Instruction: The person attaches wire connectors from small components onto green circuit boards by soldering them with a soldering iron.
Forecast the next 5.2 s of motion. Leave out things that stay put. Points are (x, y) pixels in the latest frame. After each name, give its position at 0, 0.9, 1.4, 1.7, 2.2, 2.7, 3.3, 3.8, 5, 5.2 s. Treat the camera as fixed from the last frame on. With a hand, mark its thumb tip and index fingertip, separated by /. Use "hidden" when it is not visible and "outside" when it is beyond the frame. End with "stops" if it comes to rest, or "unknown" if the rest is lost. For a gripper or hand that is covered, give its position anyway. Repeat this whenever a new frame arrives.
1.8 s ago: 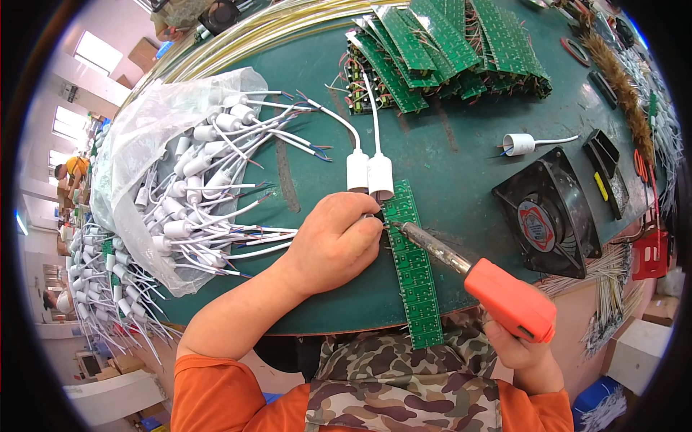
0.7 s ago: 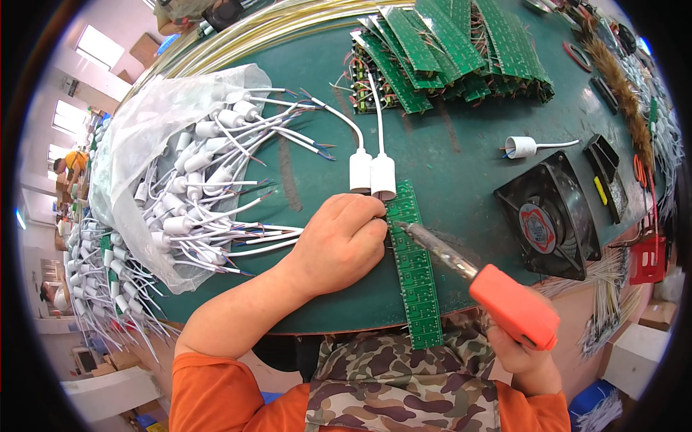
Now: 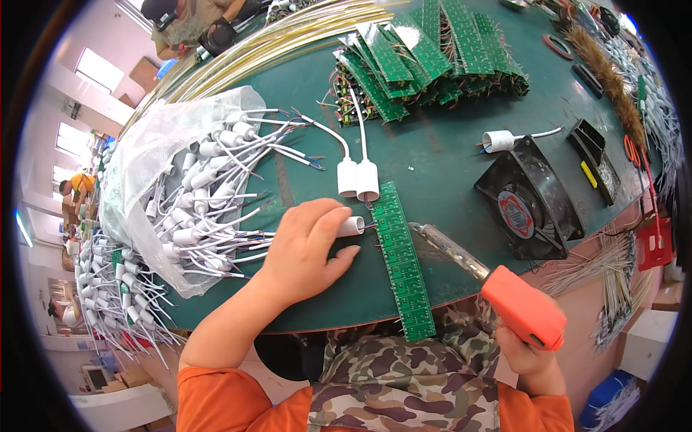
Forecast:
orange soldering gun: (510, 298) (546, 278) (541, 283) (538, 296) (532, 303) (522, 305) (517, 306) (504, 303) (478, 297) (491, 297)
white lamp socket with cable: (350, 226) (347, 209) stops
white lamp socket with cable: hidden hidden (196, 190) (153, 164) (319, 251) (351, 243) (344, 242) hidden hidden hidden
left hand: (348, 244)/(350, 214) (256, 198)/(263, 177) (192, 204)/(193, 186) (159, 178)/(155, 161) (319, 259)/(336, 218) (363, 256)/(365, 239) (355, 255)/(364, 246) (363, 243)/(369, 238) stops
right hand: (493, 333)/(509, 295) (535, 313)/(544, 287) (527, 318)/(536, 291) (520, 333)/(530, 304) (511, 339)/(518, 320) (499, 342)/(511, 319) (493, 345)/(506, 315) (487, 338)/(498, 308) (470, 324)/(484, 288) (475, 327)/(491, 292)

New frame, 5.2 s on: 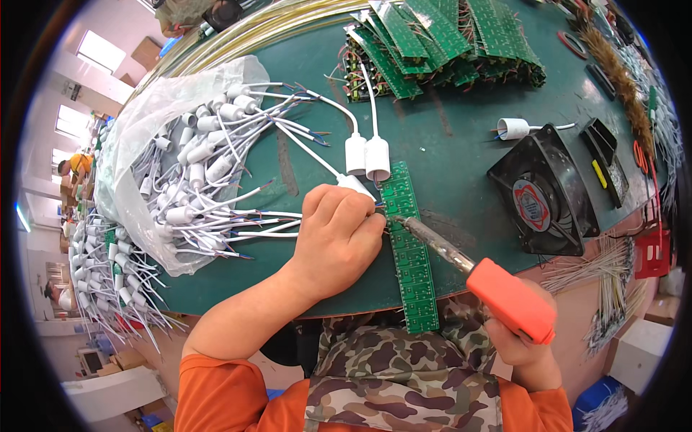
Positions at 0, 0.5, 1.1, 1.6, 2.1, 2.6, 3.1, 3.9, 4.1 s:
orange soldering gun: (498, 291) (501, 292) (502, 293) (492, 292) (485, 292) (500, 295) (507, 298) (534, 294) (546, 285)
white lamp socket with cable: hidden hidden (363, 213) hidden hidden hidden hidden (364, 230) (388, 182)
left hand: (368, 230)/(378, 223) (369, 230)/(377, 223) (369, 236)/(371, 232) (374, 228)/(373, 227) (371, 227)/(372, 228) (373, 229)/(371, 227) (370, 225)/(370, 227) (350, 242)/(352, 219) (382, 223)/(387, 202)
right hand: (479, 321)/(500, 285) (482, 325)/(506, 286) (484, 326)/(508, 290) (477, 322)/(496, 287) (476, 316)/(495, 281) (484, 323)/(504, 289) (491, 326)/(512, 295) (509, 332)/(522, 307) (528, 322)/(537, 295)

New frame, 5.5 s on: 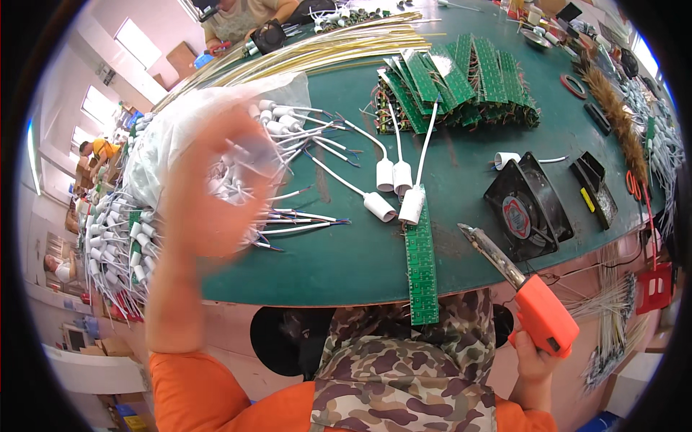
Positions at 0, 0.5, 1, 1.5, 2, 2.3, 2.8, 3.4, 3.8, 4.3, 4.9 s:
orange soldering gun: (538, 305) (515, 315) (503, 312) (496, 309) (489, 307) (486, 305) (508, 309) (505, 307) (499, 308) (489, 309) (501, 308)
white lamp socket with cable: (254, 154) (378, 246) (380, 235) (384, 239) (383, 240) (384, 240) (384, 240) (384, 243) (384, 239) hidden hidden
left hand: (265, 172)/(262, 109) (383, 254)/(397, 235) (388, 252)/(392, 239) (389, 254)/(395, 241) (386, 256)/(395, 243) (385, 255)/(398, 243) (387, 255)/(396, 243) (390, 261)/(398, 248) (389, 254)/(395, 245) unknown
right hand: (517, 333)/(528, 311) (491, 345)/(508, 317) (488, 333)/(503, 311) (481, 334)/(497, 302) (475, 333)/(491, 299) (477, 326)/(483, 313) (486, 342)/(504, 308) (484, 340)/(505, 303) (482, 337)/(500, 303) (476, 336)/(491, 303) (485, 334)/(497, 303)

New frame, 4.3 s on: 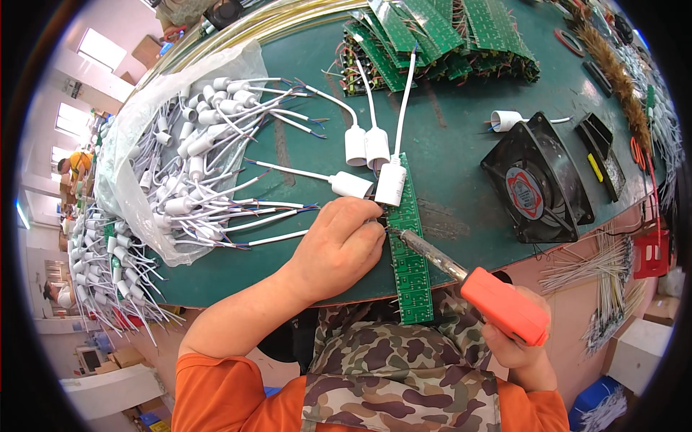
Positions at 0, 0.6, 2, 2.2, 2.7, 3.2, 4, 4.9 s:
orange soldering gun: (492, 298) (506, 297) (520, 305) (526, 298) (540, 280) (544, 279) (538, 293) (516, 306)
white lamp socket with cable: hidden hidden (365, 227) (357, 230) (370, 201) (364, 198) stops
white lamp socket with cable: hidden hidden hidden hidden hidden (187, 201) (122, 216) (347, 226)
right hand: (478, 327)/(496, 294) (488, 325)/(502, 294) (499, 332)/(524, 298) (504, 334)/(519, 307) (525, 312)/(530, 284) (526, 314)/(538, 285) (513, 325)/(527, 300) (499, 332)/(504, 322)

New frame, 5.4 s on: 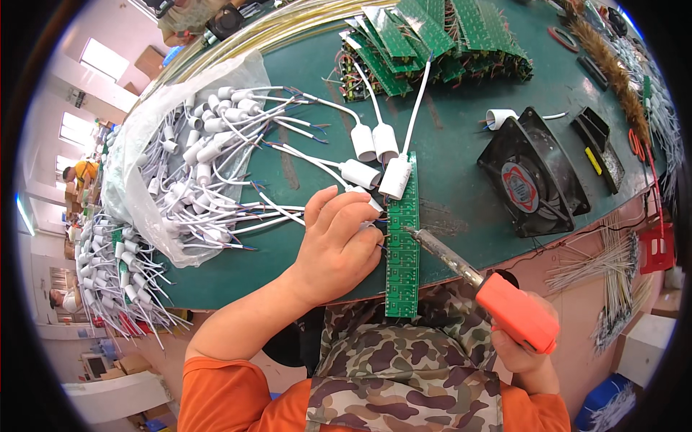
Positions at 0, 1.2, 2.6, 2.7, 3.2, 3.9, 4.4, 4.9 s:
orange soldering gun: (506, 303) (501, 299) (508, 299) (508, 300) (509, 300) (495, 303) (489, 304) (513, 305)
right hand: (492, 327)/(497, 314) (483, 328)/(501, 294) (489, 334)/(509, 295) (489, 333)/(510, 295) (491, 331)/(512, 294) (478, 332)/(497, 298) (476, 329)/(494, 295) (487, 339)/(507, 301)

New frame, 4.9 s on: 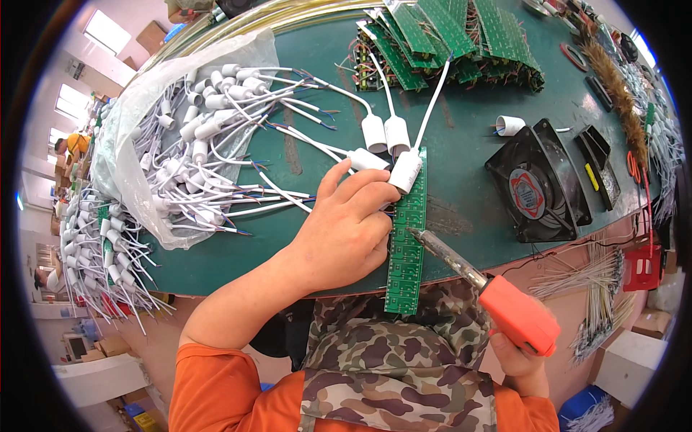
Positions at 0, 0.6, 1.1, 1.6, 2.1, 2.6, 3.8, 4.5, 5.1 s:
orange soldering gun: (508, 307) (530, 302) (557, 296) (574, 272) (540, 278) (573, 263) (510, 311) (486, 316) (503, 315)
white lamp socket with cable: hidden (361, 226) (416, 201) (410, 200) stops
white lamp socket with cable: hidden hidden hidden hidden (193, 143) (281, 176) (361, 230) (371, 235) (372, 235)
left hand: (376, 234)/(376, 233) (341, 237)/(358, 208) (402, 239)/(426, 219) (321, 181)/(319, 160) (196, 150)/(183, 137) (284, 192)/(300, 154) (369, 246)/(381, 238) (366, 249)/(385, 241) (375, 256)/(382, 240)
right hand: (481, 339)/(504, 302) (506, 332)/(518, 307) (536, 332)/(550, 298) (551, 303)/(560, 272) (524, 304)/(531, 280) (541, 306)/(545, 254) (484, 339)/(486, 330) (464, 343)/(486, 309) (476, 346)/(488, 321)

